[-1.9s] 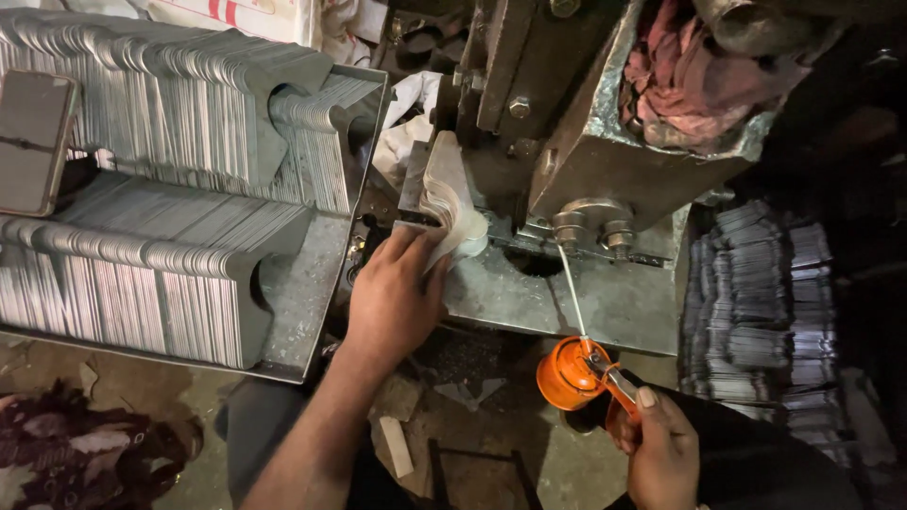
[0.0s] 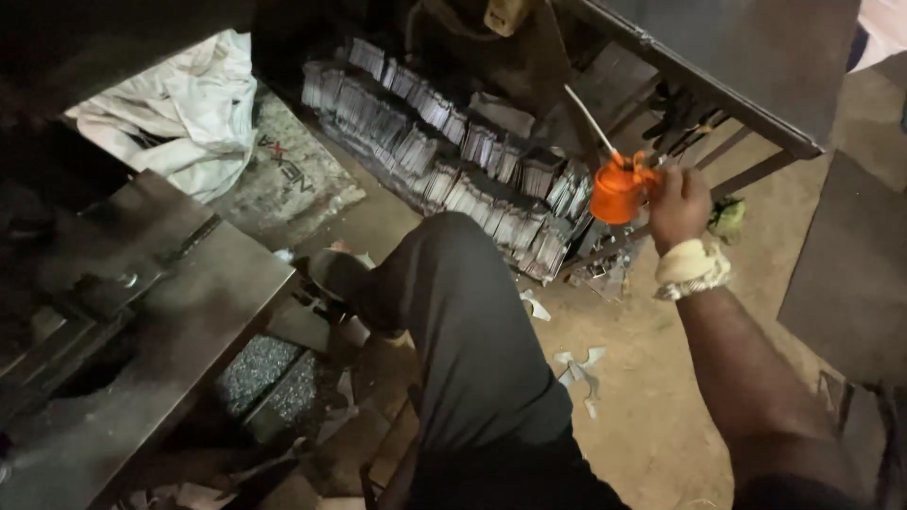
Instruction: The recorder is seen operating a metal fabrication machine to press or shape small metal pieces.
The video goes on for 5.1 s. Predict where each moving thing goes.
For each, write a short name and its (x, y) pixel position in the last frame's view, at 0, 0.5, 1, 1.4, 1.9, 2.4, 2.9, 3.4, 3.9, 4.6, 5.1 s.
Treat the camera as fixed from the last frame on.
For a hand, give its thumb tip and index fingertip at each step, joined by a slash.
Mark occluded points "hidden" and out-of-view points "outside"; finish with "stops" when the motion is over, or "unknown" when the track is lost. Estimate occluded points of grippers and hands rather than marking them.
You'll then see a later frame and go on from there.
orange oil can: (618, 193) (622, 233) (642, 210) hidden hidden hidden hidden hidden hidden hidden hidden
flat notched metal plate: hidden hidden hidden outside (146, 454) (148, 432) (136, 438) outside (203, 424) (210, 435) (197, 413)
right hand: (668, 166)/(662, 179) (673, 220)/(668, 228) (669, 213)/(663, 217) (549, 176)/(551, 176) (561, 190)/(566, 180) (210, 408)/(202, 388) (185, 456)/(127, 463) outside (182, 406)/(192, 417) (193, 419)/(207, 429) (170, 394)/(184, 406)

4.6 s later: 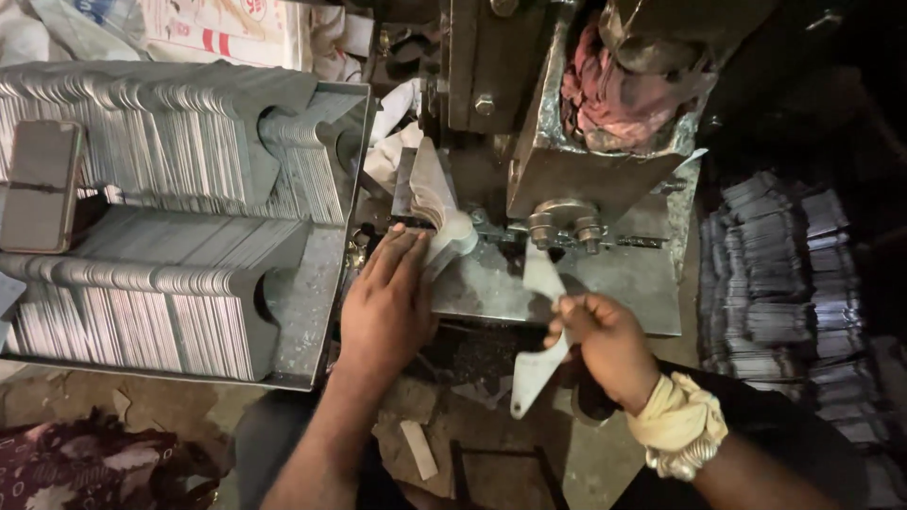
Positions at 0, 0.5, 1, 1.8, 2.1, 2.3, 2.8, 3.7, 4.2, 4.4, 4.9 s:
flat notched metal plate: (553, 320) (548, 296) (551, 304) (641, 298) (657, 266) (647, 252) (638, 246) (638, 246) (638, 246) hidden hidden
flat notched metal plate: hidden (442, 222) (505, 294) (550, 294) (557, 295) (560, 296) (552, 292) (546, 293) (559, 308) (637, 294) (640, 252)
flat notched metal plate: hidden hidden hidden hidden hidden hidden hidden (446, 218) (535, 298) (551, 284) (556, 292)
left hand: (423, 276)/(424, 237) (420, 272)/(422, 238) (475, 367)/(488, 323) (536, 348)/(538, 311) (542, 347)/(548, 307) (542, 346)/(549, 307) (542, 351)/(545, 322) (420, 270)/(424, 233) (505, 359)/(518, 334) (522, 344)/(536, 302) (538, 344)/(546, 308)
right hand: (565, 303)/(553, 315) (557, 271)/(548, 283) (560, 274)/(549, 286) (653, 294)/(645, 287) (672, 244)/(671, 241) (648, 236)/(655, 228) (562, 341)/(539, 302) (556, 265)/(543, 276) (581, 293)/(568, 293) (645, 287)/(634, 283) (645, 232)/(655, 222)

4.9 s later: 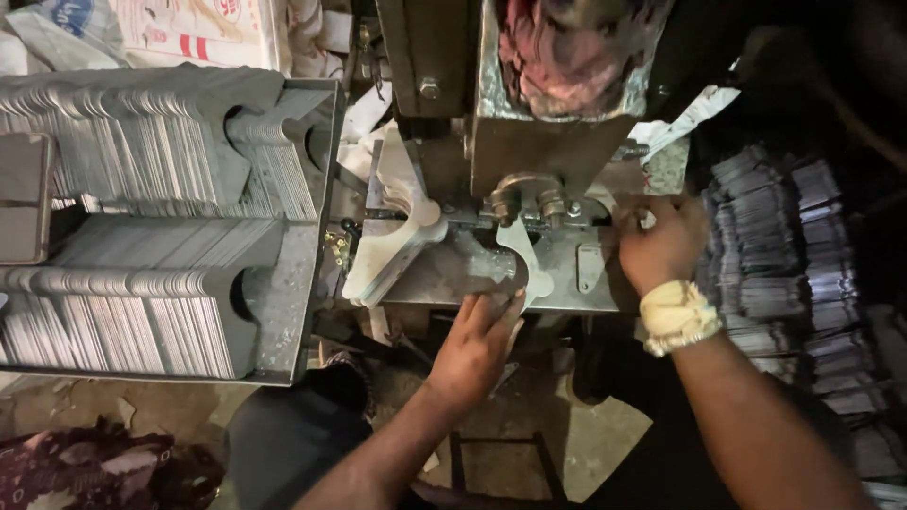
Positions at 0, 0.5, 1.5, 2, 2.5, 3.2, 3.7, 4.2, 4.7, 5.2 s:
flat notched metal plate: (531, 275) (526, 275) (524, 275) (551, 294) (614, 231) (606, 224) (606, 224) (606, 224) (606, 224) hidden
flat notched metal plate: hidden hidden (415, 210) (516, 275) (529, 270) (516, 271) (524, 276) (529, 277) (580, 283) (613, 232)
flat notched metal plate: hidden hidden hidden hidden hidden hidden (407, 205) (423, 218) (520, 269) (533, 269)
left hand: (515, 328)/(522, 292) (509, 340)/(523, 304) (405, 270)/(405, 236) (490, 331)/(499, 294) (518, 322)/(519, 284) (514, 344)/(510, 309) (397, 252)/(389, 216) (409, 280)/(414, 241) (502, 326)/(507, 289) (519, 324)/(520, 288)
right hand: (622, 211)/(631, 201) (534, 317)/(514, 280) (530, 248)/(517, 262) (566, 279)/(558, 281) (617, 204)/(620, 200) (527, 320)/(510, 286) (531, 249)/(519, 261) (533, 247)/(520, 260) (590, 273)/(579, 271) (612, 208)/(623, 201)

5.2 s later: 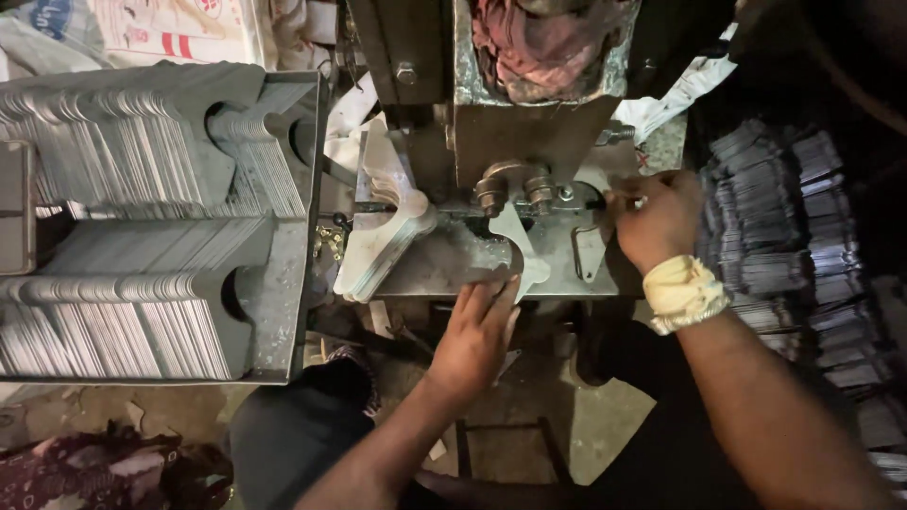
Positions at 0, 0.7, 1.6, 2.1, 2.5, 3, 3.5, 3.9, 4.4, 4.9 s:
flat notched metal plate: (529, 261) (513, 267) (513, 261) (530, 285) (631, 234) (615, 228) (605, 204) stops
flat notched metal plate: hidden hidden (396, 193) (492, 283) (527, 278) (528, 266) (522, 267) (498, 319) (516, 270) (509, 273)
flat notched metal plate: hidden hidden hidden hidden hidden hidden hidden hidden (401, 196) (466, 260)
left hand: (517, 318)/(516, 280) (512, 337)/(515, 306) (377, 241)/(376, 209) (467, 343)/(478, 311) (520, 332)/(521, 298) (518, 317)/(519, 281) (512, 314)/(512, 281) (474, 334)/(472, 294) (392, 253)/(377, 218) (438, 329)/(446, 283)
right hand: (610, 194)/(621, 185) (525, 313)/(505, 277) (520, 230)/(507, 243) (548, 266)/(537, 264) (646, 211)/(638, 212) (620, 199)/(624, 196) (595, 244)/(587, 227) (519, 328)/(500, 298) (525, 239)/(513, 253) (527, 241)/(515, 254)

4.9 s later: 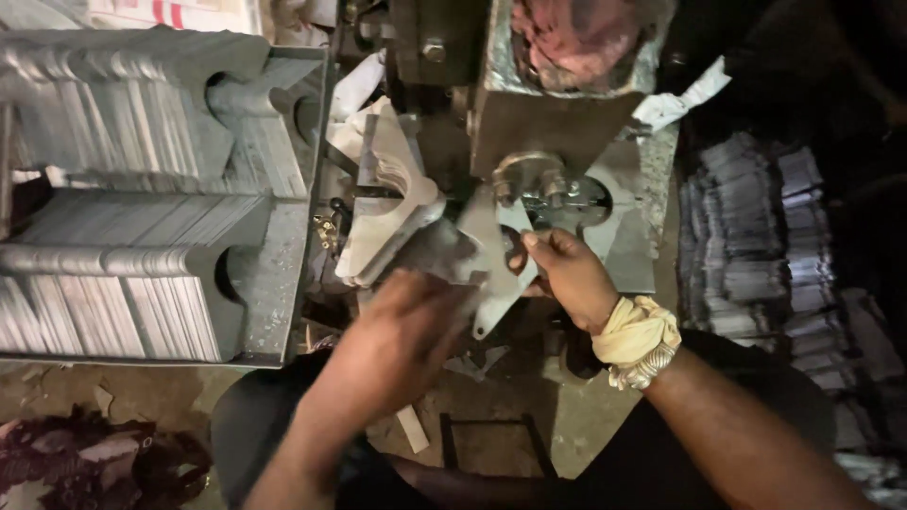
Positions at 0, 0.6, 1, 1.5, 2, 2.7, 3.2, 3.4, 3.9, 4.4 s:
flat notched metal plate: (516, 269) (631, 229) (618, 220) (615, 205) (615, 205) (615, 205) hidden hidden hidden hidden
flat notched metal plate: (485, 249) (540, 256) (537, 255) (523, 258) (522, 263) (521, 238) (634, 223) (621, 218) (618, 209) (618, 209)
flat notched metal plate: hidden hidden hidden hidden (415, 185) (512, 286) (539, 257) (543, 256) (529, 260) (531, 300)
left hand: (450, 320)/(459, 273) (527, 309)/(526, 273) (523, 307)/(522, 270) (514, 330)/(515, 293) (399, 243)/(392, 203) (468, 340)/(490, 297) (524, 313)/(528, 275) (522, 315)/(530, 275) (521, 317)/(528, 279) (409, 264)/(408, 228)
right hand: (534, 238)/(521, 251) (642, 206)/(638, 207) (628, 202)/(629, 193) (532, 307)/(517, 272) (529, 236)/(515, 248) (535, 244)/(525, 253) (647, 203)/(646, 202) (628, 191)/(633, 188) (549, 292)/(533, 250) (535, 291)/(523, 291)

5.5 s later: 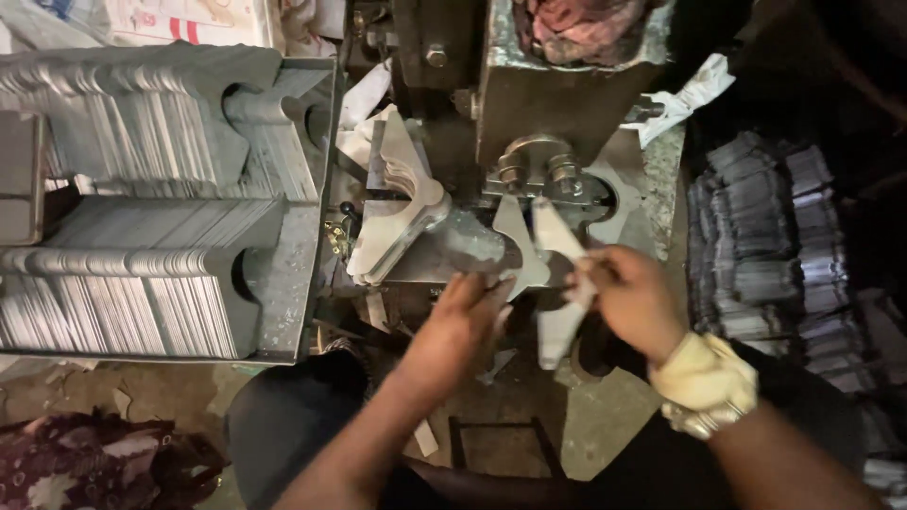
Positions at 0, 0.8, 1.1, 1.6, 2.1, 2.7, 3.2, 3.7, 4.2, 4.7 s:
flat notched metal plate: (574, 280) (626, 207) (626, 207) (626, 207) (626, 207) (626, 207) hidden hidden hidden hidden
flat notched metal plate: (529, 261) (543, 252) (544, 252) (535, 248) (531, 268) (531, 259) (634, 254) (627, 214) (628, 205) (628, 205)
flat notched metal plate: hidden hidden hidden hidden (430, 188) (441, 192) (545, 256) (542, 247) (538, 246) (535, 273)
left hand: (503, 322)/(511, 281) (529, 306)/(534, 266) (532, 313)/(540, 276) (413, 242)/(407, 200) (410, 232)/(404, 196) (423, 249)/(427, 213) (517, 317)/(531, 275) (520, 305)/(533, 264) (524, 315)/(534, 279) (405, 237)/(397, 196)
right hand: (587, 262)/(578, 260) (637, 206)/(640, 194) (552, 294)/(533, 252) (551, 274)/(541, 275) (543, 242)/(528, 254) (540, 230)/(525, 242) (644, 233)/(631, 235) (639, 188)/(648, 178) (543, 296)/(525, 252) (546, 253)/(529, 263)

